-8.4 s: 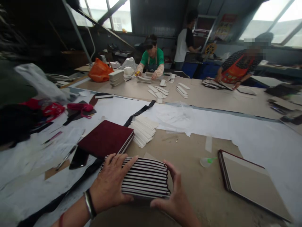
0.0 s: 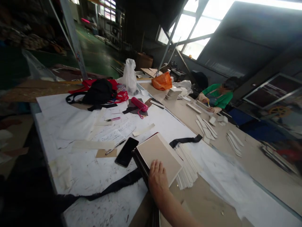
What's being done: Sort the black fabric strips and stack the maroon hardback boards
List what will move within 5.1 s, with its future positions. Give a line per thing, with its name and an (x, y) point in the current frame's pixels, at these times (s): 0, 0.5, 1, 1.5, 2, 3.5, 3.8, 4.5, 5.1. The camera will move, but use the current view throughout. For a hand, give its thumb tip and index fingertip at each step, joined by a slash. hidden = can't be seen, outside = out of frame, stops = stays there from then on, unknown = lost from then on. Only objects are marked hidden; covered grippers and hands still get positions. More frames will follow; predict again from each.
beige-faced hardback board: (159, 158) (162, 160) (162, 160) (162, 160) (162, 159) (221, 214) outside stops
maroon hardback board: hidden outside outside outside outside outside outside outside (196, 222)
right hand: (155, 172)/(153, 161) outside outside outside (160, 193)/(164, 174) outside outside outside outside

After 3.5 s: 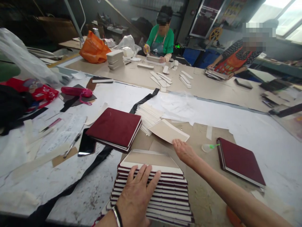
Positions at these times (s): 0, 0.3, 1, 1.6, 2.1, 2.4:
thick stack of maroon boards: (151, 192) (151, 193) (152, 195) (152, 189) (151, 180) (150, 180)
maroon hardback board: (151, 161) (151, 161) (149, 161) (153, 147) (177, 132) (175, 140)
left hand: (151, 216)/(159, 173) (145, 212)/(159, 173) (140, 211)/(162, 177) (139, 197)/(163, 176) (142, 191)/(162, 176) (141, 191)/(162, 176)
right hand: (179, 147)/(173, 143) (175, 166)/(170, 158) (172, 174)/(167, 165) (172, 149)/(169, 150) (197, 130)/(193, 129) (190, 135)/(189, 135)

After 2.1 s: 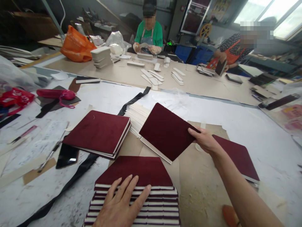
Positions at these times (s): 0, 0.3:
maroon hardback board: (168, 132) (167, 141)
right hand: (188, 129)/(184, 128) (182, 134)/(181, 135)

